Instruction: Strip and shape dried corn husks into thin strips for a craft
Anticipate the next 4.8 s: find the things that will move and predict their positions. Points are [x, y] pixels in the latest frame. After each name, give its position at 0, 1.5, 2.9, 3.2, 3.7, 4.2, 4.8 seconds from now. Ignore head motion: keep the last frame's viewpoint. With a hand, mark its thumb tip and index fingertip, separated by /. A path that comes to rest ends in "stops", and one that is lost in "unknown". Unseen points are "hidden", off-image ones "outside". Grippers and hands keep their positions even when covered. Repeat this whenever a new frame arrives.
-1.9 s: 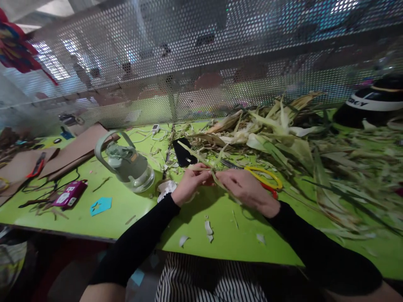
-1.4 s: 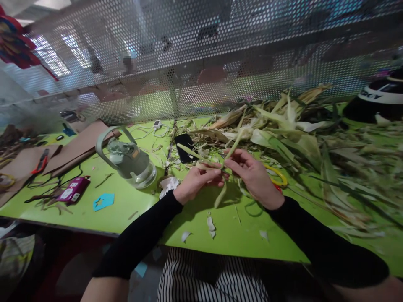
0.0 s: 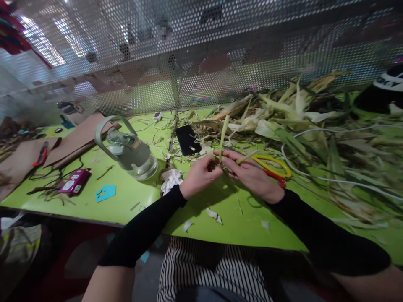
left hand: [220, 167]/[217, 168] [222, 168]/[228, 161] [226, 162]/[221, 161] [224, 163]/[220, 161] [227, 160]/[223, 162] [228, 160]/[218, 162] [229, 164]/[220, 165]
right hand: [218, 158]/[211, 157] [224, 149]/[220, 160] [224, 154]/[230, 170] [223, 156]/[227, 161] [222, 158]/[221, 156] [223, 159]/[223, 164] [222, 157]/[223, 161]

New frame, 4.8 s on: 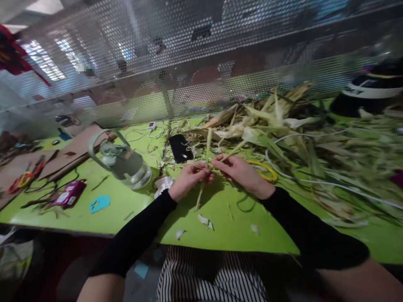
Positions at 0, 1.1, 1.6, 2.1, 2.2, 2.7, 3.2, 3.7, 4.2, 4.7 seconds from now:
left hand: [215, 169]/[208, 170] [206, 167]/[207, 164] [218, 174]/[217, 178] [221, 176]/[215, 181] [221, 179]/[217, 183] [203, 162]/[207, 162] [212, 171]/[214, 168] [209, 163]/[206, 166] [206, 160]/[208, 162] [212, 170]/[209, 166]
right hand: [208, 162]/[211, 166] [216, 147]/[219, 166] [205, 169]/[206, 169] [209, 165]/[217, 174] [208, 166]/[216, 175] [214, 157]/[214, 159] [208, 162]/[213, 163] [210, 162]/[215, 162] [208, 165]/[208, 166] [211, 165]/[210, 166]

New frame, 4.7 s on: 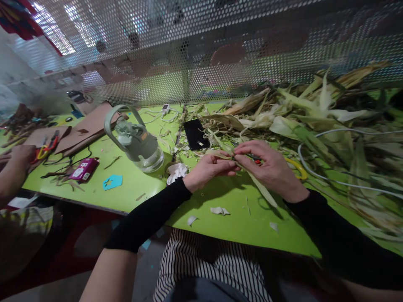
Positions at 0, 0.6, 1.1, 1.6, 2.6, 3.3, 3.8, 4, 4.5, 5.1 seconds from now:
knotted corn husk strips: [232, 157] [232, 159] [234, 157] [237, 153] [237, 154] [233, 152] [237, 155] [233, 153] [241, 157] [241, 160]
left hand: [236, 162]/[232, 158] [241, 163]/[239, 163] [237, 158]/[237, 161] [235, 154]/[231, 155] [241, 157]/[240, 162] [233, 153]/[231, 152] [236, 153]/[233, 159] [235, 153]/[232, 158] [240, 158]/[239, 163] [243, 164]/[241, 166]
right hand: [237, 157]/[235, 158] [240, 159]/[232, 158] [238, 155]/[236, 157] [240, 156]/[237, 158] [239, 155]/[237, 154] [240, 156]/[241, 159] [245, 159]/[249, 167] [255, 148]/[251, 166] [240, 152]/[236, 156] [244, 153]/[237, 150]

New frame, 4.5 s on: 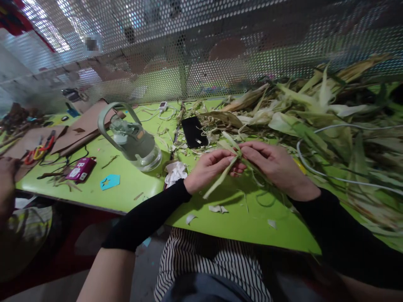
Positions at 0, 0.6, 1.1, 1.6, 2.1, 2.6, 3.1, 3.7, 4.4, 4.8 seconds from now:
knotted corn husk strips: [239, 154] [239, 157] [241, 162] [243, 166] [228, 155] [228, 155] [225, 154] [229, 151] [222, 151] [235, 154]
left hand: [237, 156]/[237, 160] [240, 161]/[239, 163] [244, 164]/[239, 173] [244, 169]/[240, 179] [232, 150]/[226, 152] [228, 145]/[229, 153] [234, 155]/[230, 157] [233, 152]/[227, 155] [220, 146]/[225, 148] [231, 155]/[230, 156]
right hand: [238, 149]/[234, 154] [242, 151]/[235, 147] [237, 149]/[237, 160] [236, 152]/[240, 161] [232, 151]/[241, 161] [228, 158]/[228, 159] [227, 157]/[226, 161] [233, 151]/[234, 150] [232, 156]/[228, 153] [235, 157]/[231, 156]

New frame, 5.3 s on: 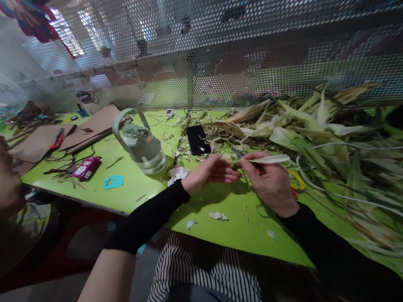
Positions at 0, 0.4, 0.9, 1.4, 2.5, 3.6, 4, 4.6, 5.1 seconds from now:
knotted corn husk strips: [237, 164] [237, 160] [234, 163] [232, 164] [233, 162] [227, 163] [232, 164] [234, 162] [237, 164]
left hand: [230, 154]/[233, 168] [236, 166]/[234, 168] [235, 168]/[236, 175] [232, 167]/[232, 168] [236, 167]/[227, 164] [231, 158]/[222, 160] [234, 171]/[232, 169] [238, 163]/[230, 167] [238, 167]/[232, 167]
right hand: [240, 159]/[241, 162] [244, 154]/[248, 157] [238, 160]/[240, 162] [237, 160]/[239, 163] [231, 159]/[233, 163] [233, 173]/[220, 171] [233, 162]/[234, 163] [235, 157]/[237, 169] [233, 159]/[236, 164]

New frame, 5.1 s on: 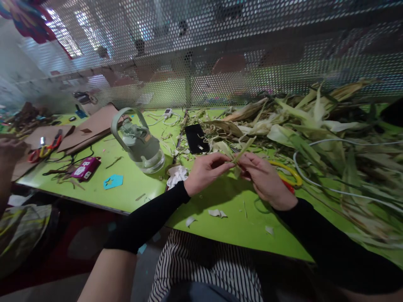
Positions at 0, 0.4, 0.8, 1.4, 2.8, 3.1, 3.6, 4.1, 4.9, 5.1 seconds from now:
knotted corn husk strips: [235, 161] [233, 157] [229, 160] [230, 159] [224, 164] [226, 164] [226, 165] [227, 166] [229, 164] [230, 163]
left hand: [236, 164]/[231, 165] [235, 159]/[228, 163] [237, 168]/[227, 167] [231, 161]/[230, 166] [229, 158]/[224, 167] [229, 159]/[224, 167] [228, 160]/[224, 168] [226, 162]/[226, 166] [231, 167]/[228, 165] [229, 164]/[228, 165]
right hand: [231, 156]/[235, 162] [234, 156]/[235, 158] [230, 162]/[228, 162] [230, 158]/[229, 160] [229, 165]/[227, 168] [229, 163]/[228, 166] [230, 164]/[229, 168] [231, 165]/[229, 169] stops

